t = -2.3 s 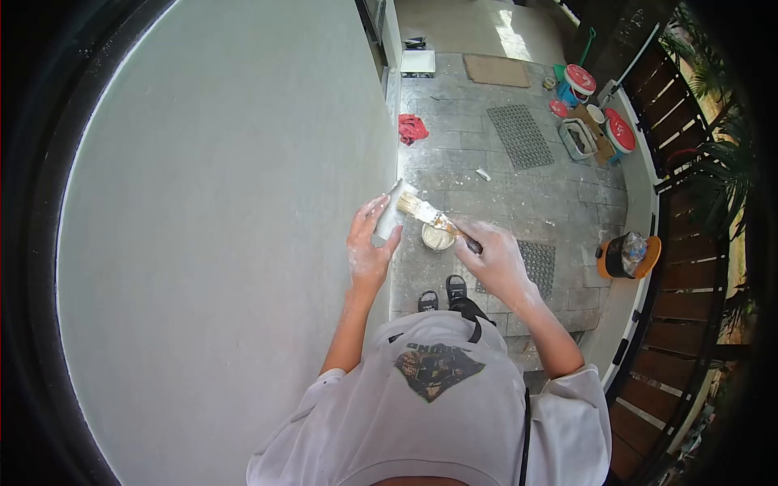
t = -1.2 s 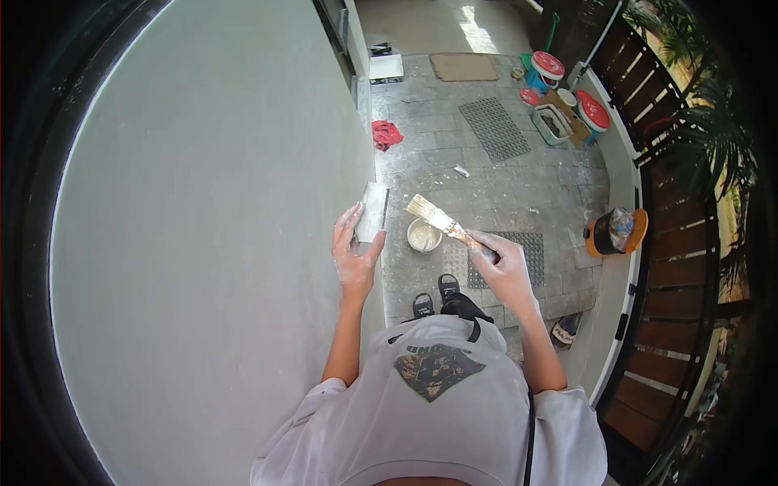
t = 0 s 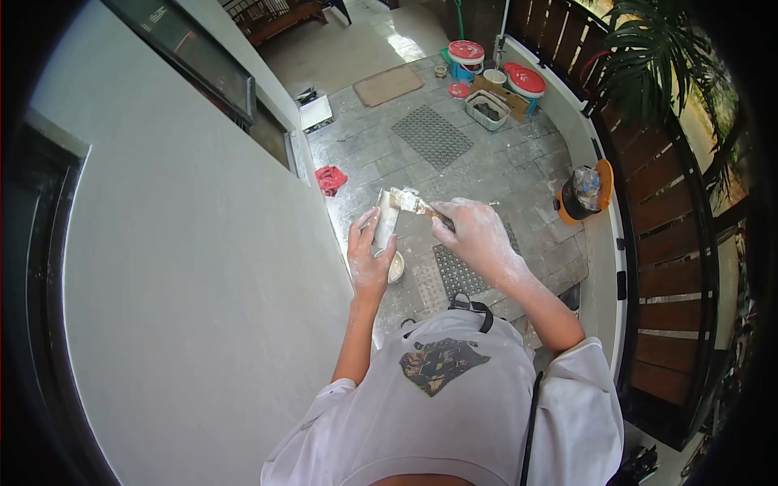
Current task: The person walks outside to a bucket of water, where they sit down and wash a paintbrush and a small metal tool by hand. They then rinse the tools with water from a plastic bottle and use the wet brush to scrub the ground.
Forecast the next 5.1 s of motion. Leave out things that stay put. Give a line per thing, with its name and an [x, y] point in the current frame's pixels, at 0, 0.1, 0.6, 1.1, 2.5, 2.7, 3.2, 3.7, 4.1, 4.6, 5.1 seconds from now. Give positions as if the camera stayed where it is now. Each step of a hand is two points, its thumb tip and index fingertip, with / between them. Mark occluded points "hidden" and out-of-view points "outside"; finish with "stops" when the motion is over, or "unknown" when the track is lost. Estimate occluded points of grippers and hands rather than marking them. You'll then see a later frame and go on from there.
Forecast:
paintbrush: [419, 207] [436, 205] [497, 189] [511, 252] [601, 405] [592, 435] [567, 470] [571, 477] outside outside [590, 484]
small flat metal scraper: [385, 220] [402, 212] [435, 202] [386, 237] [556, 302] [586, 311] [624, 334] [611, 397] [604, 434] [609, 445] [605, 448]
left hand: [393, 241]/[378, 212] [410, 231]/[397, 201] [440, 223]/[430, 195] [391, 250]/[386, 232] [552, 305]/[554, 299] [586, 310]/[585, 309] [622, 338]/[619, 332] [607, 402]/[605, 399] [602, 435]/[600, 432] [607, 448]/[606, 446] [603, 451]/[602, 449]
right hand: [440, 225]/[443, 217] [460, 217]/[461, 209] [517, 210]/[512, 197] [511, 281]/[517, 271] [589, 412]/[585, 410] [582, 439]/[578, 438] [566, 463]/[559, 461] [566, 477]/[565, 475] outside outside [585, 485]/[584, 485]

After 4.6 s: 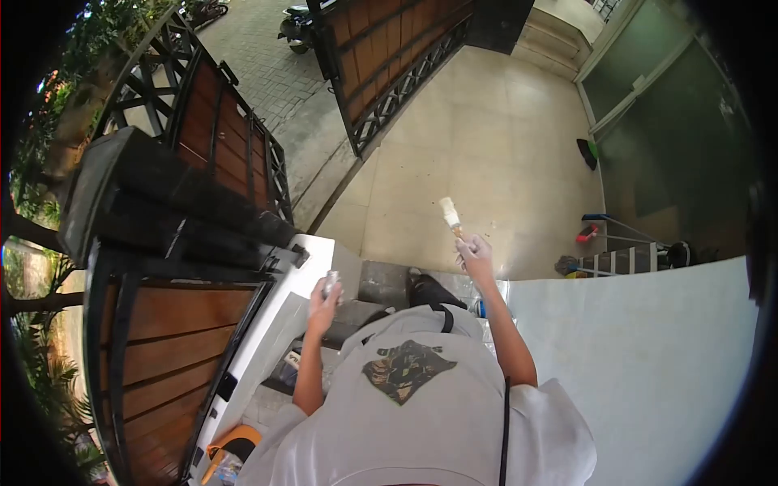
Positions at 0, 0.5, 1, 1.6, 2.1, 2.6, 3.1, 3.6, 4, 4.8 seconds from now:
paintbrush: [455, 225] [393, 144] [343, 129] [271, 73] [277, 58] [267, 51] [243, 64] [214, 79] [188, 101] [157, 149]
small flat metal scraper: [331, 283] [334, 210] [298, 179] [260, 144] [244, 95] [254, 76] [235, 80] [214, 86] [192, 102] [162, 145]
left hand: [339, 283]/[339, 282] [340, 208]/[341, 209] [302, 174]/[302, 175] [263, 140]/[263, 142] [247, 93]/[248, 95] [256, 74]/[256, 76] [236, 77]/[238, 79] [215, 82]/[216, 85] [191, 98]/[194, 101] [161, 143]/[162, 145]
right hand: [465, 238]/[464, 240] [403, 155]/[404, 152] [353, 136]/[356, 140] [277, 77]/[279, 80] [275, 64]/[275, 68] [271, 50]/[271, 53] [247, 64]/[247, 65] [216, 76]/[218, 79] [190, 100]/[191, 102] [159, 130]/[162, 129]

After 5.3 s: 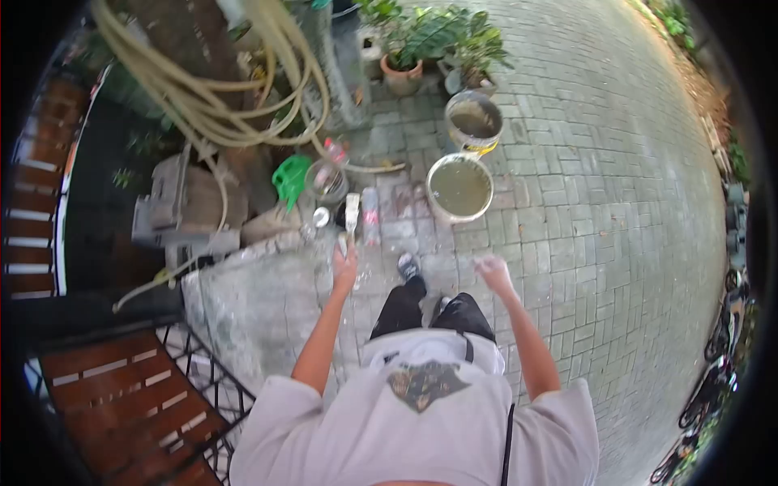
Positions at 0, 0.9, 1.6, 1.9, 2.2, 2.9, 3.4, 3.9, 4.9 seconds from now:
paintbrush: [351, 220] [396, 165] [405, 159] [402, 161] [405, 162] [400, 172] [403, 172] stops
small flat metal scraper: [343, 245] [388, 171] [399, 165] [395, 167] [399, 166] [395, 176] stops
left hand: [352, 241]/[351, 240] [393, 171]/[389, 172] [403, 165]/[397, 164] [398, 168]/[393, 166] [402, 168]/[398, 166] [398, 178]/[393, 175] [400, 180]/[395, 177] stops
right hand: [474, 262]/[477, 265] [464, 184]/[468, 185] [441, 146]/[440, 148] [469, 178]/[474, 178] [430, 147]/[426, 149] [405, 163]/[408, 161] [412, 162]/[412, 158] [413, 164]/[411, 161] [415, 157]/[413, 154]

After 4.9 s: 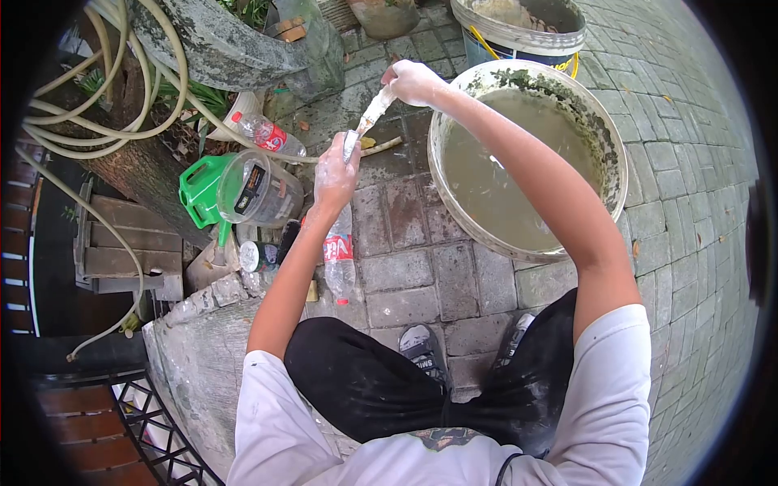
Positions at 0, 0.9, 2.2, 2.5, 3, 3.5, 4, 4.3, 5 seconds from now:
paintbrush: [370, 117] [365, 125] [340, 123] [345, 129] [352, 134] [363, 136] [368, 141] stops
small flat metal scraper: [349, 146] [344, 149] [327, 151] [332, 154] [336, 158] [345, 159] stops
left hand: [359, 144]/[350, 139] [354, 148]/[344, 142] [335, 149]/[331, 147] [338, 152]/[331, 150] [344, 159]/[337, 155] [353, 163]/[340, 152] [356, 165]/[346, 155] [357, 163]/[348, 157] [357, 160]/[350, 160]
right hand: [389, 87]/[385, 84] [387, 104]/[387, 99] [372, 85]/[373, 80] [381, 96]/[385, 89] [462, 102]/[468, 96] [527, 135]/[515, 140] [527, 136]/[515, 137] [493, 125]/[496, 131] [393, 133]/[381, 118]

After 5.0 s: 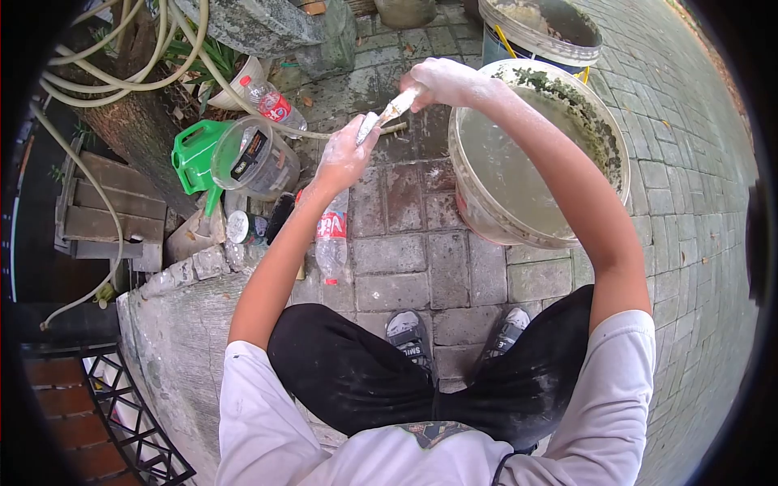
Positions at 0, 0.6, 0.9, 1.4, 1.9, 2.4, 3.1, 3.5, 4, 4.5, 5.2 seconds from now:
paintbrush: [389, 113] [395, 117] [392, 106] [380, 108] [390, 109] [379, 99] [362, 108] [363, 112] [370, 112] [369, 118] [376, 115]
small flat metal scraper: [366, 128] [369, 131] [365, 125] [354, 129] [364, 126] [353, 121] [337, 130] [338, 132] [344, 132] [344, 136] [351, 132]
left hand: [379, 129]/[369, 128] [385, 132]/[377, 133] [381, 127]/[373, 126] [368, 130]/[361, 128] [378, 128]/[372, 126] [369, 121]/[363, 121] [351, 131]/[347, 134] [352, 132]/[346, 127] [357, 133]/[351, 133] [357, 138]/[351, 136] [366, 133]/[359, 132]
right hand: [416, 108]/[406, 93] [413, 110]/[418, 103] [420, 75]/[414, 74] [541, 129]/[543, 129] [414, 87]/[409, 69] [407, 74]/[409, 75] [436, 56]/[434, 52] [512, 90]/[504, 92] [485, 73]/[485, 112] [453, 39]/[463, 56] [394, 57]/[400, 65]

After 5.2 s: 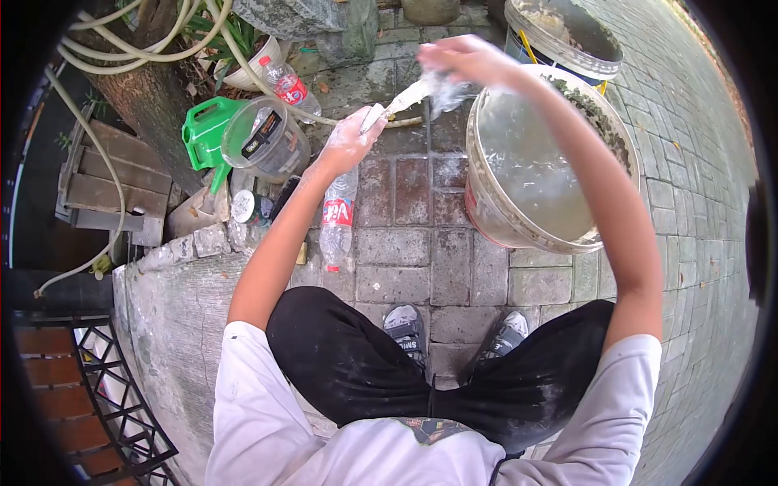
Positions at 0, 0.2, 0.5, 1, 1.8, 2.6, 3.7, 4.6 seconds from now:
paintbrush: [397, 104] [393, 102] [388, 91] [380, 99] [393, 99] [383, 95] [372, 111] [398, 101]
small flat metal scraper: [371, 119] [369, 113] [359, 111] [354, 117] [367, 116] [350, 118] [346, 126] [367, 115]
left hand: [386, 121]/[378, 120] [386, 116]/[377, 117] [376, 114]/[371, 117] [367, 120]/[361, 119] [379, 118]/[371, 121] [367, 121]/[360, 124] [358, 129]/[353, 130] [386, 120]/[380, 128]
right hand: [423, 49]/[426, 58] [390, 61]/[421, 79] [421, 15]/[442, 41] [434, 23]/[452, 46] [467, 30]/[453, 48] [407, 31]/[424, 54] [530, 114]/[531, 120] [384, 77]/[407, 82]

